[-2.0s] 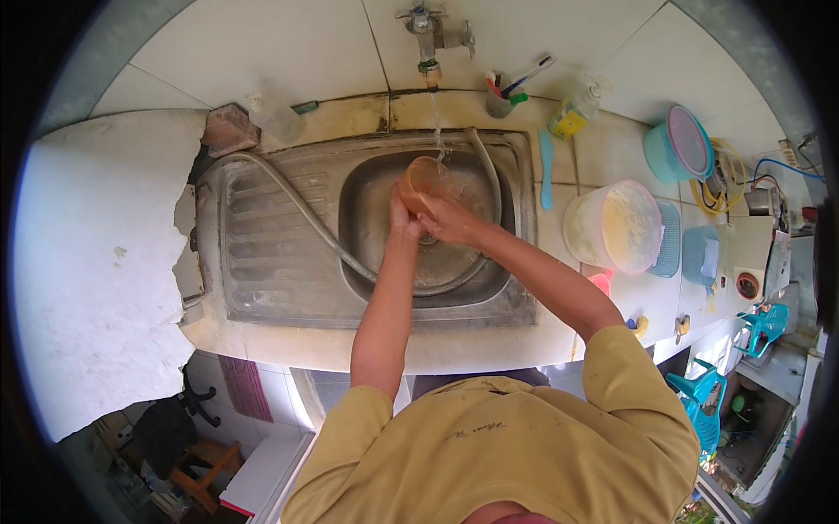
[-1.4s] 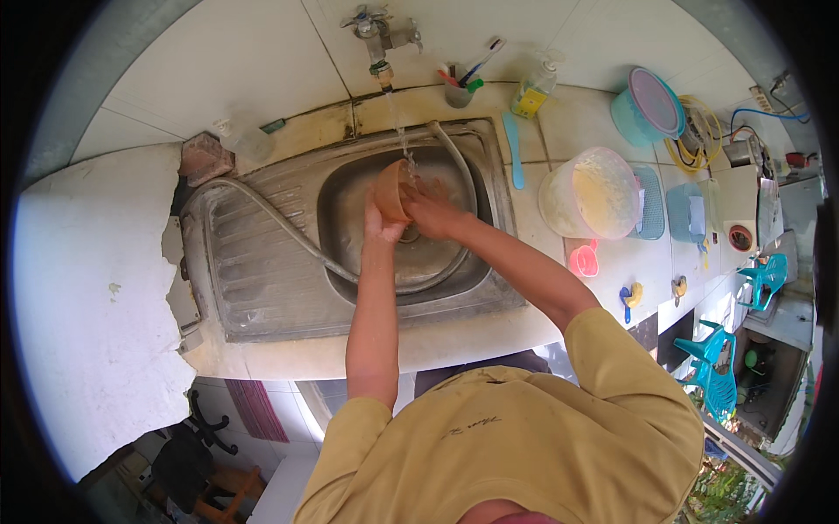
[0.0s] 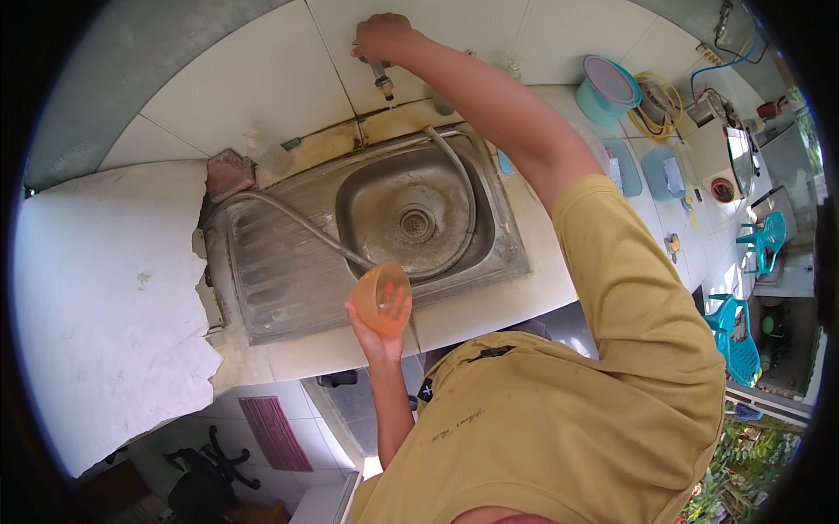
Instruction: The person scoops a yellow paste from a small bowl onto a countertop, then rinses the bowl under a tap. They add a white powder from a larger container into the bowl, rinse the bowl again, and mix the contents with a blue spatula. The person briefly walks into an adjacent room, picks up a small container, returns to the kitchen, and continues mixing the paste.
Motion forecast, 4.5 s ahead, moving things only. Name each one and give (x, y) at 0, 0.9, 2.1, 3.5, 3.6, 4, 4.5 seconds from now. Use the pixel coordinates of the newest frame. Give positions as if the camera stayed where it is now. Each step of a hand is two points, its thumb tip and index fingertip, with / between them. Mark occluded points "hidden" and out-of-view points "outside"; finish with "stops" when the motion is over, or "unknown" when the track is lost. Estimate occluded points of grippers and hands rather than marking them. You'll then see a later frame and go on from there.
small orange bowl: (383, 297) (525, 274) (536, 262) stops
large translucent powder tub with pink base: (567, 168) (567, 168) (570, 177) (553, 238) (554, 238) (553, 235) (556, 208)
left hand: (346, 303)/(372, 284) (498, 255)/(528, 268) (526, 156)/(514, 159) (565, 278)/(508, 208) (567, 278)/(509, 208) (566, 269)/(510, 200) (554, 206)/(509, 181)
right hand: (357, 51)/(371, 45) (592, 391)/(589, 393) (596, 204)/(598, 179) (583, 267)/(580, 218) (583, 269)/(580, 219) (581, 264)/(581, 216) (597, 224)/(579, 213)

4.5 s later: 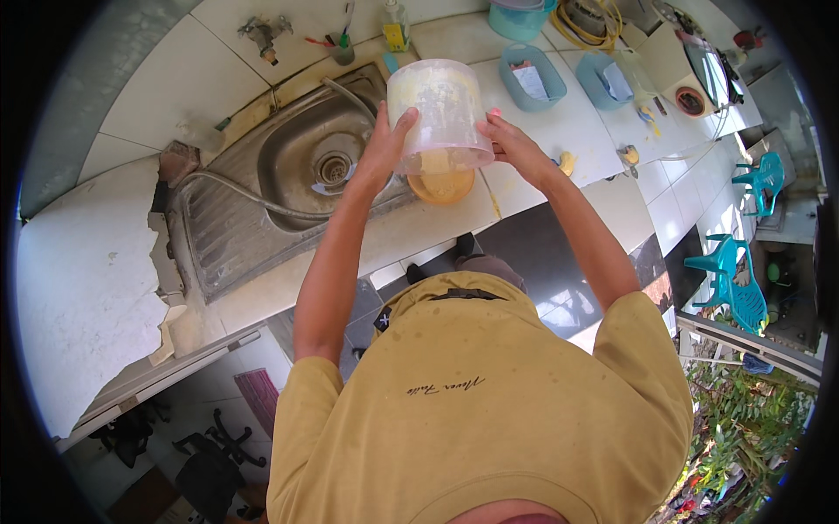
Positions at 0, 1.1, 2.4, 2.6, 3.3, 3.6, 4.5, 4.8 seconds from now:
large translucent powder tub with pink base: (438, 117) (430, 94) (411, 111) (417, 111) (428, 121) (432, 140) (442, 162) (439, 162)
pink measuring scoop: (494, 114) (494, 114) (409, 126) hidden hidden hidden (490, 216) (489, 216)
left hand: (414, 110)/(389, 104) (393, 88)/(390, 86) (381, 146)/(368, 99) (384, 152)/(372, 100) (410, 156)/(398, 114) (417, 170)/(410, 136) (433, 193)/(413, 178) (429, 193)/(395, 170)
right hand: (481, 121)/(477, 121) (479, 76)/(471, 89) (435, 135)/(438, 134) (428, 135)/(433, 134) (451, 148)/(444, 124) (439, 163)/(433, 139) (488, 229)/(486, 205) (487, 226)/(484, 206)

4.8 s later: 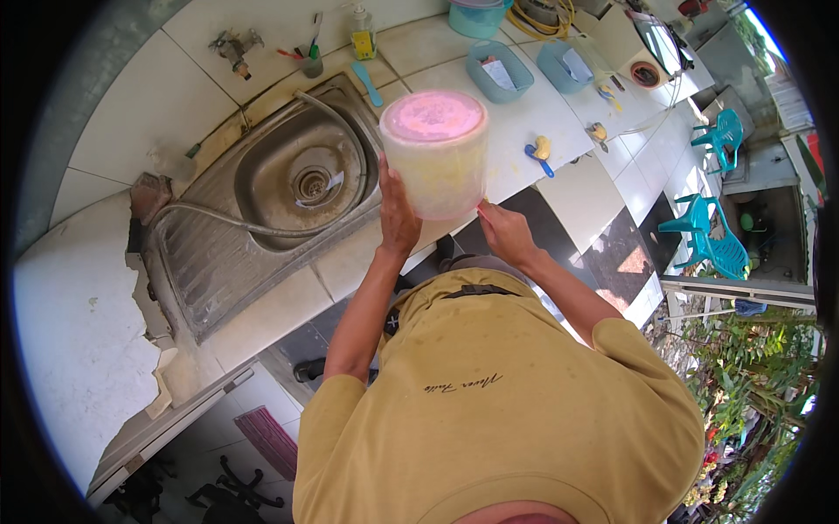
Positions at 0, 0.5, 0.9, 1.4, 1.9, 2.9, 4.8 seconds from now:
large translucent powder tub with pink base: (437, 153) (428, 143) (426, 92) (432, 56) (425, 35) hidden hidden
pink measuring scoop: (480, 206) (473, 198) (432, 106) (428, 70) (424, 36) hidden hidden
black mesh office chair with peeling seat: (231, 502) (231, 502) (231, 502) (231, 502) (231, 502) (231, 502) outside
left hand: (422, 190)/(391, 167) (414, 181)/(383, 163) (399, 115)/(383, 90) (416, 72)/(418, 72) (361, 95)/(359, 98) (404, 439)/(406, 435) outside
right hand: (481, 215)/(476, 196) (479, 212)/(471, 188) (458, 122)/(450, 94) (516, 155)/(512, 142) (498, 154)/(502, 155) (304, 387)/(293, 384) (175, 481)/(177, 478)

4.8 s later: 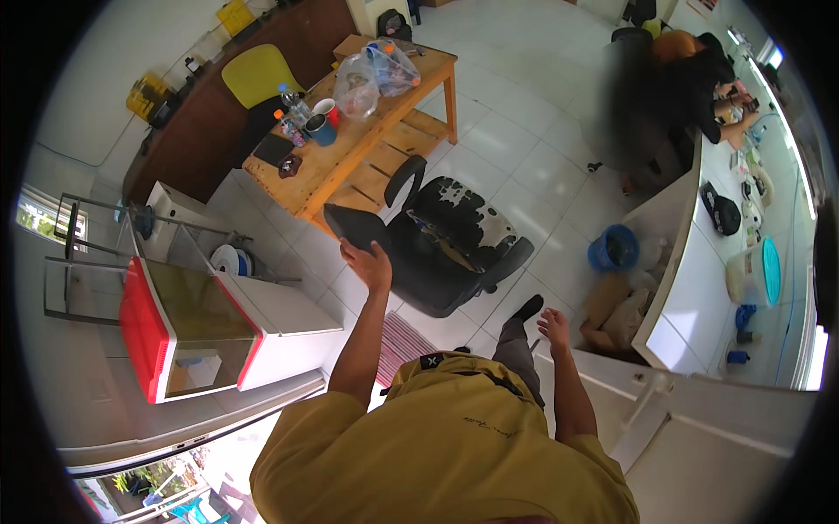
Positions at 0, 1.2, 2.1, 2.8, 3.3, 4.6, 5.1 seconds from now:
black mesh office chair with peeling seat: (435, 246) (447, 221) stops
left hand: (369, 246)/(341, 241) (426, 210)/(421, 211) (492, 94)/(490, 101) (486, 22)/(484, 24) (536, 17)/(535, 17) (610, 18)/(610, 20) (628, 26)/(627, 27)
right hand: (545, 311)/(543, 311) (587, 144)/(589, 145) (568, 48)/(567, 50) (578, 52)/(579, 55) (581, 49)/(581, 54) (624, 44)/(624, 48) (694, 50)/(692, 52)

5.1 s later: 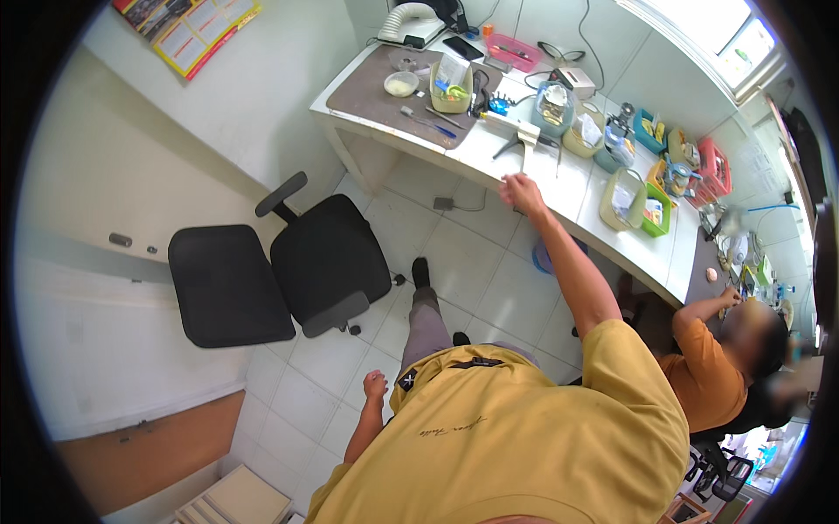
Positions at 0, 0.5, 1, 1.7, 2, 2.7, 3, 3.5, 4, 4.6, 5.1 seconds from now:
pale green basket holding paper and dental impressions: (451, 86) (457, 94) (452, 93) (473, 474) (484, 516) outside outside outside outside (727, 483) (745, 457)
left hand: (379, 373)/(377, 370) (344, 302)/(344, 303) (342, 281)/(345, 284) (423, 327)/(424, 322) (471, 384)/(471, 378) outside/(560, 523) (561, 494)/(557, 488) (601, 490)/(602, 486) (683, 474)/(681, 472) (694, 448)/(691, 447) (720, 419)/(718, 417)
right hand: (507, 176)/(502, 184) (469, 112)/(467, 119) (469, 125)/(463, 120) (445, 475)/(456, 468) (459, 514)/(466, 509) outside outside outside outside (718, 489)/(719, 485) (739, 462)/(738, 459)

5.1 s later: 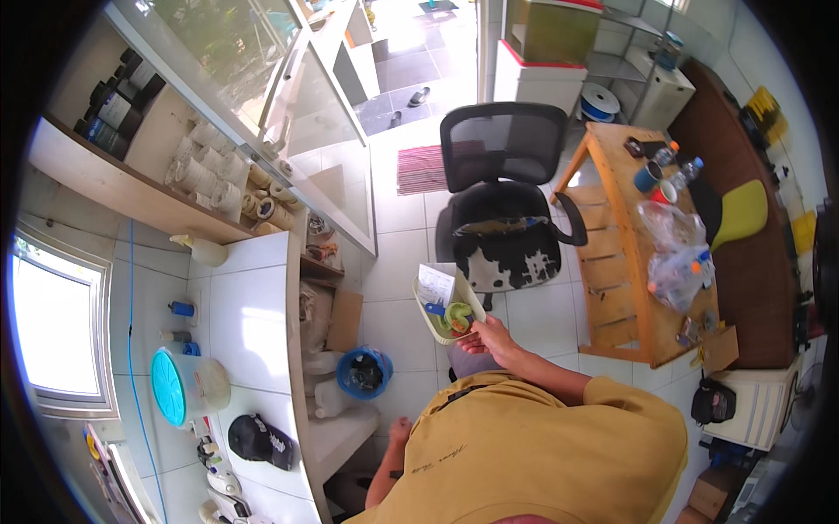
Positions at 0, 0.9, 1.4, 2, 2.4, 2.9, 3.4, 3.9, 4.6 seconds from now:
pale green basket holding paper and dental impressions: (448, 304) (380, 89) (382, 45) (403, 12) (399, 3) outside outside (335, 1) (325, 5)
right hand: (472, 325)/(464, 324) (396, 102)/(393, 107) (395, 54)/(394, 59) (415, 17)/(414, 20) (411, 7)/(411, 10) outside/(403, 2) outside outside/(343, 2) outside/(347, 2)

